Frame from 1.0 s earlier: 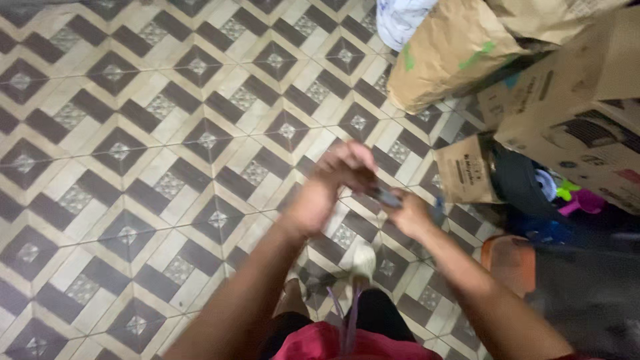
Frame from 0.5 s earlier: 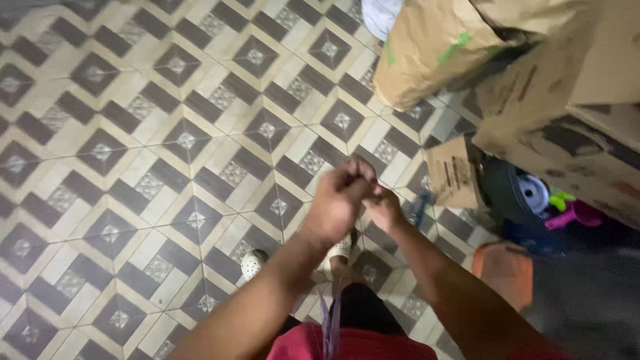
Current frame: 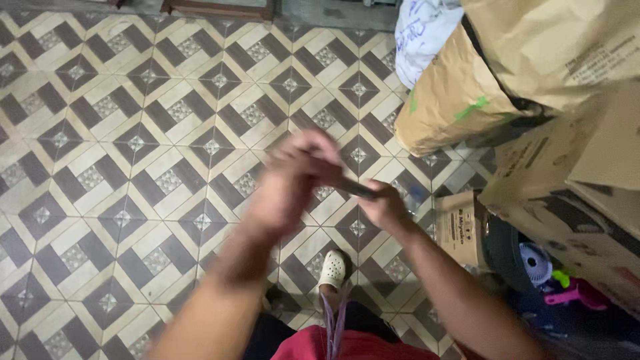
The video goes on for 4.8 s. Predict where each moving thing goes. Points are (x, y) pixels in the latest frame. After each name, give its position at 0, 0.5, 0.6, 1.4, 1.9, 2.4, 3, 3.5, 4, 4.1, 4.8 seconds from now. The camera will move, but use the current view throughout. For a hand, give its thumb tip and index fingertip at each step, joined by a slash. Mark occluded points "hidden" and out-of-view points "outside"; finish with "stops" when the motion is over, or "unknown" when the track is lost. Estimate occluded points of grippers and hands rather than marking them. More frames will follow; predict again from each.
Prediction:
broom with dark handle and blue head: (372, 195) (314, 185) (275, 176) (360, 150) (321, 102) (319, 118) (272, 92) (214, 79) (276, 56) (297, 54) (354, 22)
left hand: (327, 169)/(331, 168) (284, 157)/(290, 146) (231, 134)/(237, 120) (334, 130)/(336, 124) (250, 40)/(246, 29) (284, 67)/(287, 60) (197, 54)/(197, 46) (135, 4)/outside (215, 47)/(215, 35) (255, 49)/(257, 39) (345, 18)/(343, 24)
right hand: (353, 192)/(358, 197) (292, 183)/(295, 169) (257, 171)/(259, 156) (339, 163)/(337, 153) (311, 129)/(314, 128) (302, 134)/(300, 128) (284, 117)/(285, 112) (222, 111)/(224, 111) (287, 85)/(289, 84) (311, 77)/(308, 73) (361, 44)/(355, 42)

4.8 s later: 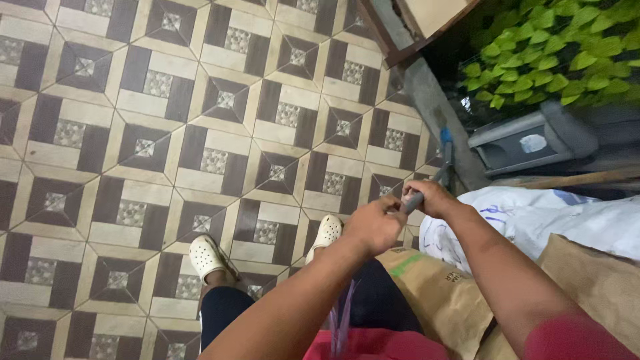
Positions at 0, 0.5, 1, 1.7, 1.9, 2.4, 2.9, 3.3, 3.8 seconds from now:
broom with dark handle and blue head: (418, 198) (359, 185) (305, 162) (391, 157) (348, 142) (400, 155) (403, 158) (317, 136) (382, 194)
left hand: (401, 214)/(398, 206) (324, 189)/(326, 188) (229, 151)/(238, 146) (385, 144)/(378, 143) (327, 129)/(322, 129) (376, 124)/(368, 124) (406, 140)/(395, 137) (298, 93)/(284, 112) (377, 158)/(369, 160)
right hand: (409, 202)/(407, 195) (362, 191)/(349, 180) (315, 164)/(307, 155) (381, 153)/(377, 151) (337, 139)/(332, 131) (386, 158)/(388, 146) (396, 140)/(382, 148) (300, 139)/(299, 126) (363, 185)/(365, 182)

